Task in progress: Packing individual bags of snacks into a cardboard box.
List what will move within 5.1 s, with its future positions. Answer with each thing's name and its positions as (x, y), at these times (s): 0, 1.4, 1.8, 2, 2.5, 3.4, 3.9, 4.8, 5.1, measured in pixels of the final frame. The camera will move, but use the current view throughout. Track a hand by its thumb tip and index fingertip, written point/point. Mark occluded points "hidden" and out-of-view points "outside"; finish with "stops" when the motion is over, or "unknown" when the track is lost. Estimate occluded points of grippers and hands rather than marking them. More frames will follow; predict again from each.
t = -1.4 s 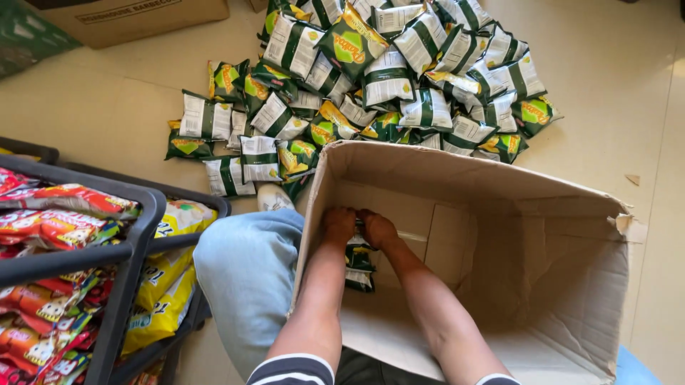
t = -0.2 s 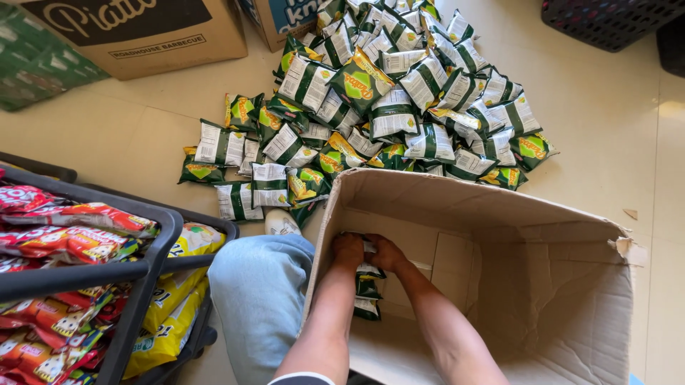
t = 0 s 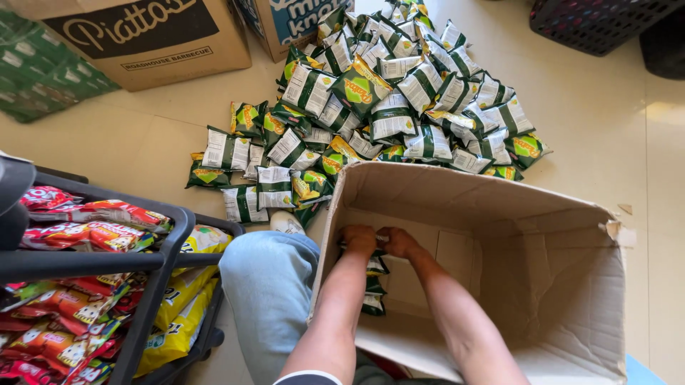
green and white snack bag: (392, 117) (392, 117) (392, 117) (392, 117) (392, 117) (407, 101) (443, 96) (447, 206) (422, 212)
left hand: (370, 240)/(366, 236) (353, 119)/(355, 125) (355, 156)/(351, 158) (366, 161)/(361, 166) (396, 143)/(382, 142) (392, 93)/(397, 99) (444, 134)/(439, 67) (447, 205)/(448, 195) (415, 209)/(412, 187)
right hand: (377, 244)/(378, 232) (414, 99)/(416, 105) (416, 117)/(418, 113) (414, 123)/(416, 116) (418, 150)/(416, 126) (420, 117)/(414, 81) (465, 106)/(453, 72) (474, 222)/(462, 184) (442, 221)/(432, 191)

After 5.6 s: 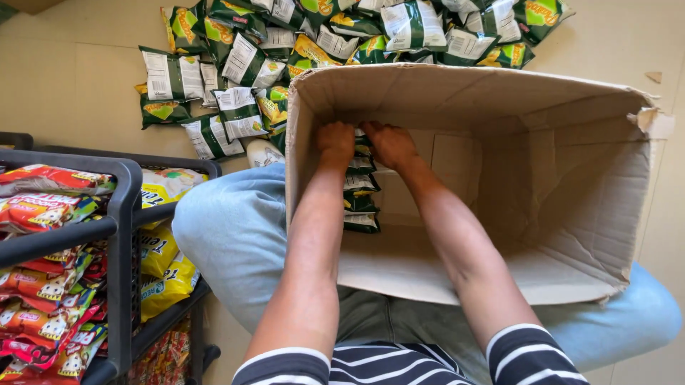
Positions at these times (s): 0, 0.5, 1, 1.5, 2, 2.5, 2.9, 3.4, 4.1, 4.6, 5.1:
green and white snack bag: (274, 106) (274, 106) (274, 106) (274, 106) (274, 106) (274, 106) (274, 106) (286, 97) (295, 101) (284, 96) (201, 68)
left hand: (347, 133)/(348, 135) (340, 145)/(339, 141) (342, 149)/(337, 138) (362, 146)/(361, 136) (388, 164)/(378, 156) (251, 27)/(267, 51) (261, 96)/(260, 99) (296, 106)/(272, 89) (308, 119)/(291, 108) (278, 94)/(275, 105) (176, 63)/(178, 42)
right hand: (373, 148)/(363, 127) (358, 146)/(349, 132) (355, 153)/(348, 130) (376, 144)/(372, 125) (379, 129)/(376, 114) (336, 63)/(340, 57) (292, 15)/(297, 9) (291, 22)/(294, 13) (300, 40)/(301, 31) (298, 33)/(296, 23) (271, 43)/outside

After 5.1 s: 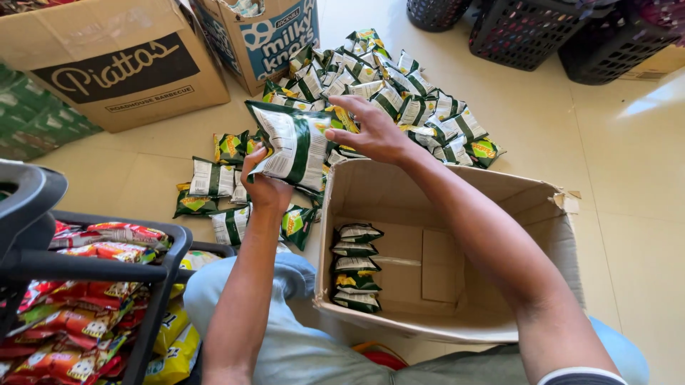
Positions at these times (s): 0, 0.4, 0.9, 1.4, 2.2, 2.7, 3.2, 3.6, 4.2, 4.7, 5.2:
green and white snack bag: (291, 145) (386, 198) (428, 214) (432, 238) (411, 227) (367, 215) (356, 227) (360, 226) (358, 229) (359, 222) (357, 207)
left hand: (258, 152)/(262, 142) (330, 176)/(352, 172) (418, 211)/(411, 198) (437, 241)/(410, 223) (401, 237)/(396, 218) (357, 214)/(360, 203) (343, 232)/(350, 218) (353, 241)/(352, 218) (357, 253)/(349, 218) (351, 243)/(347, 218) (353, 216)/(352, 212)
right hand: (328, 137)/(329, 101) (413, 193)/(397, 170) (447, 212)/(438, 201) (436, 224)/(425, 216) (413, 233)/(408, 215) (371, 221)/(366, 204) (362, 233)/(354, 225) (361, 233)/(354, 226) (358, 234)/(358, 225) (376, 234)/(376, 231) (414, 214)/(412, 213)

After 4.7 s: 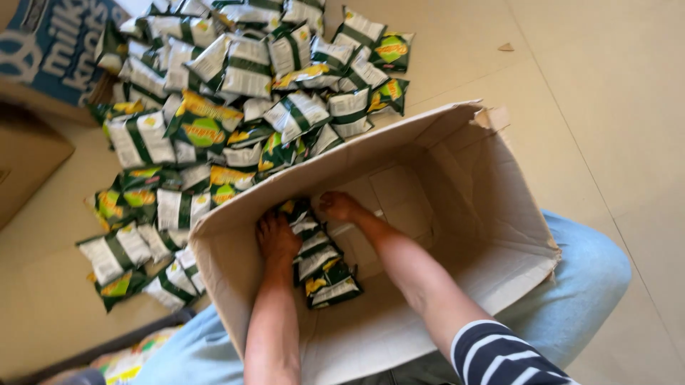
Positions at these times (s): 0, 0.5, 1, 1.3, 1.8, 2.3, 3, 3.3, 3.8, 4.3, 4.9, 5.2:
green and white snack bag: (293, 211) (278, 205) (289, 216) stops
green and white snack bag: (193, 267) (193, 267) (193, 267) (193, 267) (193, 267) (205, 264) (67, 293) (36, 331) outside (371, 383) (407, 272) (410, 262)
left hand: (297, 239)/(279, 213) (277, 220)/(277, 212) (210, 264)/(215, 255) (134, 244)/(146, 248) (224, 256)/(221, 260) (234, 253)/(238, 259) (154, 250)/(153, 230) (109, 280)/(117, 249) (107, 321)/(129, 262) (311, 259)/(304, 218) (374, 249)/(367, 223) (384, 253)/(378, 230)
right hand: (321, 207)/(320, 202) (342, 185)/(341, 181) (273, 240)/(281, 235) (137, 368)/(146, 346) (150, 275)/(152, 264) (184, 277)/(184, 266) (143, 242)/(144, 199) (128, 254)/(126, 202) (149, 276)/(125, 214) (364, 246)/(332, 209) (390, 244)/(369, 226) (399, 244)/(386, 234)

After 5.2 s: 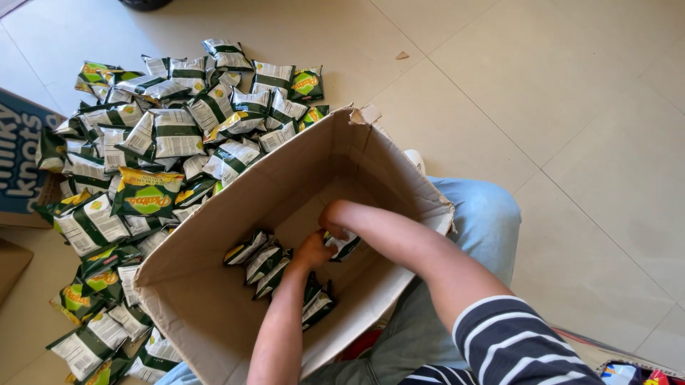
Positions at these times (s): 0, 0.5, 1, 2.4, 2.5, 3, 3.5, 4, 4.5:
green and white snack bag: (340, 244) (337, 269) (342, 279) (329, 281) (329, 281) (333, 290) (333, 280) (344, 284) (348, 276)
left hand: (336, 250)/(327, 231) (334, 278)/(332, 266) (344, 288)/(331, 272) (341, 298)/(334, 285) (340, 300)/(334, 289) (337, 296)/(330, 289) (335, 290)/(327, 280) (327, 283)/(323, 279) (290, 252)/(274, 249)
right hand: (351, 239)/(339, 235) (356, 269)/(342, 263) (352, 285)/(348, 277) (352, 289)/(341, 269) (351, 290)/(345, 272) (343, 294)/(342, 287) (341, 296)/(340, 289) (333, 285)/(330, 279) (285, 243)/(281, 249)

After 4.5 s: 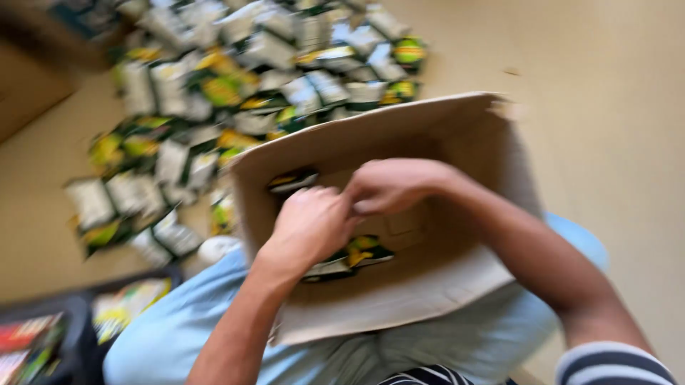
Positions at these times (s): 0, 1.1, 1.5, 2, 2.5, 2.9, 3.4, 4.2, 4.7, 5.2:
green and yellow Piattos snack bag: (223, 79) (223, 79) (222, 111) (211, 110) (168, 87) (243, 139) (373, 249) (344, 229) (338, 225) (356, 249)
left hand: (357, 223)/(341, 213) (236, 131)/(218, 131) (239, 122)/(220, 124) (222, 113)/(221, 111) (164, 80)/(165, 70) (219, 108)/(219, 79) (358, 223)/(352, 208) (340, 235)/(338, 222) (340, 237)/(337, 225) (352, 255)/(354, 246)
right hand: (361, 213)/(350, 217) (246, 97)/(243, 76) (246, 109)/(246, 71) (227, 96)/(228, 75) (190, 59)/(197, 42) (270, 85)/(247, 45) (377, 226)/(368, 204) (353, 230)/(345, 219) (351, 231)/(343, 219) (367, 251)/(359, 238)

